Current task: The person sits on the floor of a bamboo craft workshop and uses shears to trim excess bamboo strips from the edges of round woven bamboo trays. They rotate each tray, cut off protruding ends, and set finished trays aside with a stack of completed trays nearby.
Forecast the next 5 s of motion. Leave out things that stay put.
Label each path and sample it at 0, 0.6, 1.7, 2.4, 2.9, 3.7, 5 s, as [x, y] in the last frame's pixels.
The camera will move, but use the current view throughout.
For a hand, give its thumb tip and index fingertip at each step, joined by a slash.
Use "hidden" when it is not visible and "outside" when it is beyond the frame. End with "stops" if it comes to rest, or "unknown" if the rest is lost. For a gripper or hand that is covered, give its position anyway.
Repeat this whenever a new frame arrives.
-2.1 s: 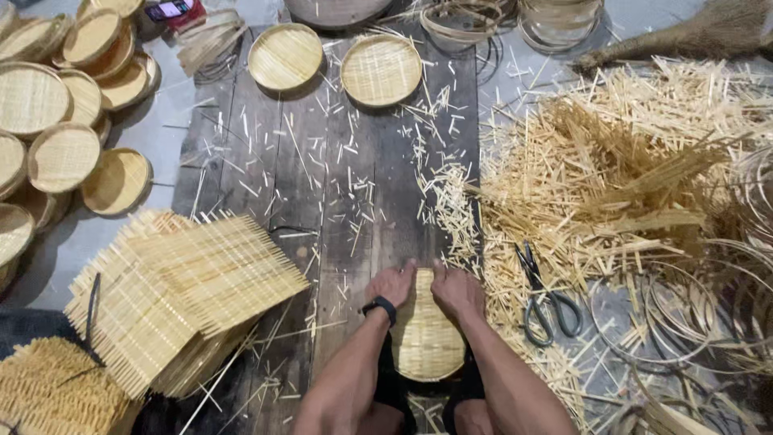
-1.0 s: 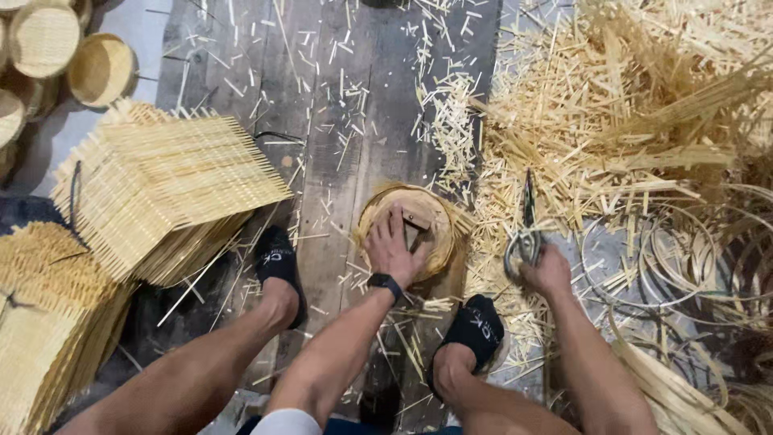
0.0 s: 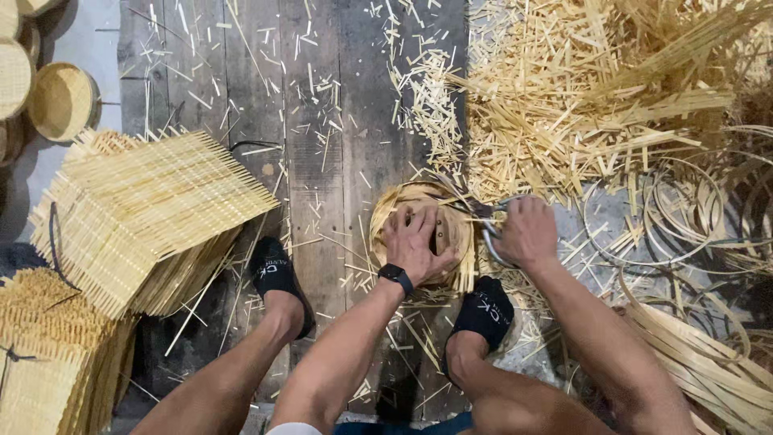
metal shears: [481, 214] [489, 213] [502, 221] [481, 216] [496, 219] [492, 216] [551, 288]
left hand: [453, 253]/[433, 206] [440, 256]/[404, 205] [425, 275]/[441, 224] [439, 260]/[418, 216] [437, 268]/[438, 225] [433, 276]/[436, 220] [421, 282]/[445, 241]
right hand: [498, 232]/[524, 216] [499, 223]/[514, 212] [503, 227]/[513, 210] [492, 230]/[509, 215] [490, 226]/[521, 219] [498, 222]/[513, 210] [538, 297]/[568, 302]

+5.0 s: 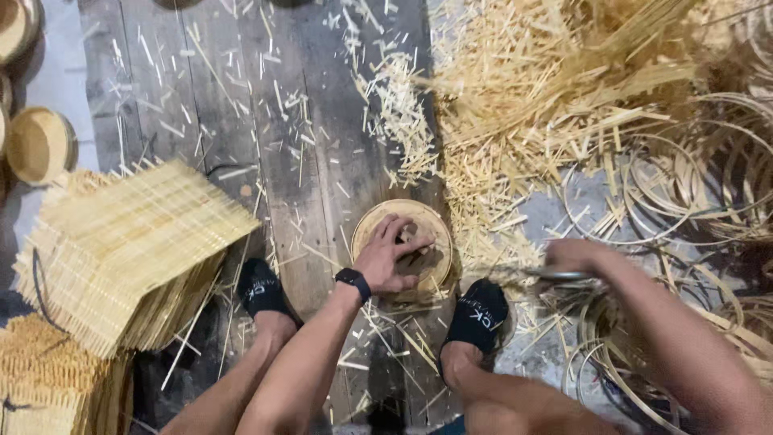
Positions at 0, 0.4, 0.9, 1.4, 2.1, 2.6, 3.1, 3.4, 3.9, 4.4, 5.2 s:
metal shears: [543, 274] [565, 110] [489, 194] [484, 202] stops
round woven bamboo tray: [402, 249] [405, 245] [413, 247] [425, 252] [413, 226] [412, 240] [414, 245] [417, 231] [418, 245] stops
round wooden mold with handle: [407, 245] [408, 245] [411, 249] [422, 251] hidden hidden hidden hidden hidden hidden hidden
heap of bamboo offcuts: [568, 97] [597, 37] [590, 5] stops
left hand: [413, 282]/[432, 239] [420, 266]/[427, 230] [411, 200]/[392, 191] [435, 210]/[424, 195] [425, 271]/[433, 269] [373, 189]/[370, 193] [383, 183]/[382, 194] [357, 196]/[365, 206] [383, 182]/[383, 199] [409, 214]/[394, 201] [421, 212]/[403, 194]
right hand: [534, 285]/[564, 287] [552, 121]/[575, 122] [484, 227]/[503, 209] [454, 226]/[455, 222] [454, 198]/[463, 193] [431, 202]/[440, 188] [419, 176]/[428, 198] [457, 185]/[459, 201] [399, 175]/[414, 191] [413, 229]/[423, 193] [411, 232]/[447, 196]

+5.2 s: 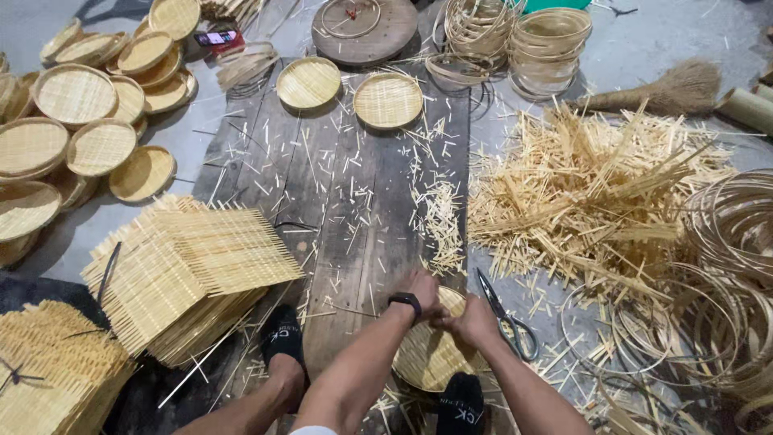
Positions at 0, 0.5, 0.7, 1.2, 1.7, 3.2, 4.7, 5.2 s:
round woven bamboo tray: [435, 341] [435, 340] [433, 339] [411, 314] [409, 314] [388, 308] [305, 156] [305, 156]
round wooden mold with handle: hidden hidden hidden [431, 311] [432, 322] [512, 337] [393, 350] hidden
square woven bamboo mat: [230, 250] [230, 250] [230, 250] [230, 250] [230, 250] [230, 250] [369, 263] [401, 321]
left hand: [443, 313]/[429, 295] [443, 311]/[436, 284] [421, 294]/[397, 292] [394, 293]/[395, 283] [383, 297]/[389, 304] [364, 341]/[368, 338] [371, 322]/[373, 317] [357, 326]/[342, 320]
right hand: [434, 328]/[467, 305] [436, 321]/[465, 300] [449, 319]/[460, 307] [431, 342]/[462, 315] [438, 329]/[445, 312] [506, 341]/[541, 325] [491, 308]/[464, 308] [444, 328]/[448, 324]

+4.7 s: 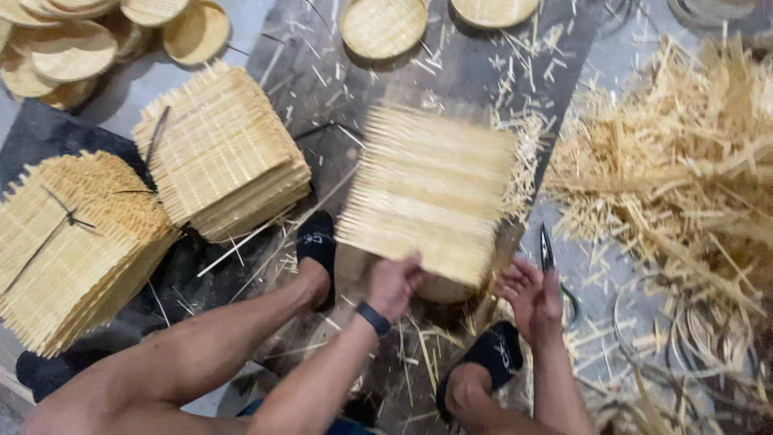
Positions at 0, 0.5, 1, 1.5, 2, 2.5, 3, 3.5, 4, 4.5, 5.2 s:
square woven bamboo mat: [425, 193] [441, 258] [412, 266] [447, 265] [447, 265] [447, 265] [447, 265] [447, 265] [447, 265] [447, 265] [459, 254]
thin bamboo hoop: hidden hidden hidden hidden [512, 287] [477, 250] [457, 243] [442, 267] [443, 261] [446, 263] [453, 262]
left hand: [413, 255]/[415, 250] [394, 252]/[380, 241] [369, 253]/[351, 234] [485, 244]/[490, 259] [436, 213]/[440, 234] [397, 213]/[397, 243] [387, 222]/[398, 218] [394, 251]/[390, 243] [395, 249]/[390, 243] [396, 253]/[390, 245] [453, 207]/[452, 210]
right hand: [549, 275]/[515, 266] [485, 279]/[491, 275] [584, 330]/[616, 326] [622, 398]/[613, 382] [632, 254]/[597, 279] [594, 252]/[559, 267] [521, 259]/[528, 248] [495, 270]/[503, 260] [494, 262]/[502, 258] [497, 260]/[504, 258] [428, 279]/[437, 266]

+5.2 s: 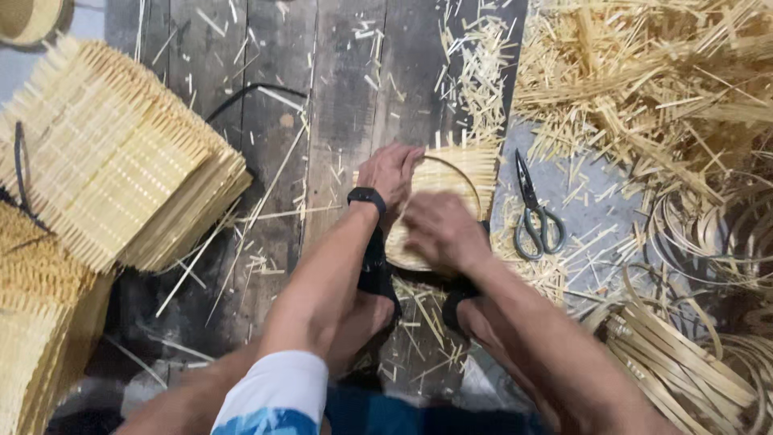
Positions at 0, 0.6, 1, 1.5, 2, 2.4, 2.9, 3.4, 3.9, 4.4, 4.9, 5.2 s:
metal shears: [533, 210] [533, 210] [533, 210] [533, 210] [533, 210] [528, 196] [554, 212] [535, 227] [508, 230] [502, 218] [502, 210] [507, 209]
round wooden mold with handle: hidden hidden hidden hidden [439, 196] [427, 202] [441, 197] [425, 198] [424, 201] [439, 208] stops
square woven bamboo mat: [437, 203] [418, 212] [420, 211] [416, 212] [435, 194] [425, 208] [438, 194] [421, 202] [421, 205] [434, 214] stops
thin bamboo hoop: [432, 211] [419, 213] [420, 211] [419, 211] [436, 190] [428, 209] [438, 198] [423, 203] [422, 206] [437, 214] stops
left hand: [419, 151]/[418, 153] [417, 148]/[408, 160] [413, 139]/[404, 143] [365, 172]/[365, 185] [426, 162]/[417, 140] [423, 264]/[418, 243] [462, 225]/[449, 183] [458, 200]/[414, 174] [459, 196]/[414, 172] [474, 216]/[431, 186] [471, 227]/[439, 189] [464, 237]/[448, 193]
right hand: [410, 236]/[416, 219] [452, 155]/[450, 169] [430, 138]/[432, 150] [367, 166]/[397, 169] [613, 222]/[623, 216] [524, 233]/[549, 213] [525, 244]/[535, 245] [507, 250]/[515, 252] [493, 242]/[497, 256] [510, 238]/[528, 231] [512, 224]/[532, 212] [515, 219]/[531, 212]

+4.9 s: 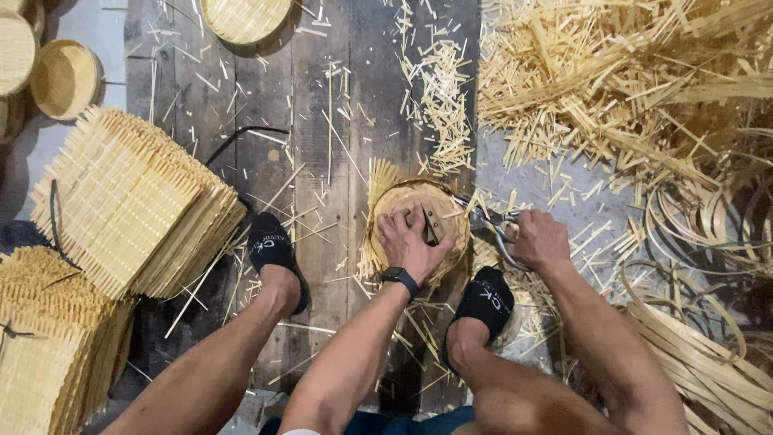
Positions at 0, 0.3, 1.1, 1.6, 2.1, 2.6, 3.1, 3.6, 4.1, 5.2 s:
metal shears: [489, 221] [494, 220] [493, 214] [478, 210] [513, 215] [502, 240] [497, 241] [487, 226] [477, 216] [481, 210]
round wooden mold with handle: [422, 225] [419, 227] [422, 229] [426, 236] [417, 234] [421, 231] [416, 228] [425, 232] [424, 234] [426, 240]
left hand: [452, 240]/[419, 205] [446, 250]/[427, 209] [438, 257]/[417, 198] [436, 267]/[431, 201] [444, 265]/[414, 200] [441, 272]/[433, 209] [442, 258]/[420, 198] [454, 262]/[415, 204] [436, 272]/[423, 203] [444, 267]/[407, 210]
right hand: [500, 234]/[521, 220] [503, 229]/[520, 220] [506, 220]/[522, 207] [490, 226]/[514, 201] [493, 228]/[506, 243] [489, 260]/[502, 277] [485, 255]/[499, 270] [498, 247]/[520, 234] [497, 226]/[515, 213] [490, 232]/[513, 210]

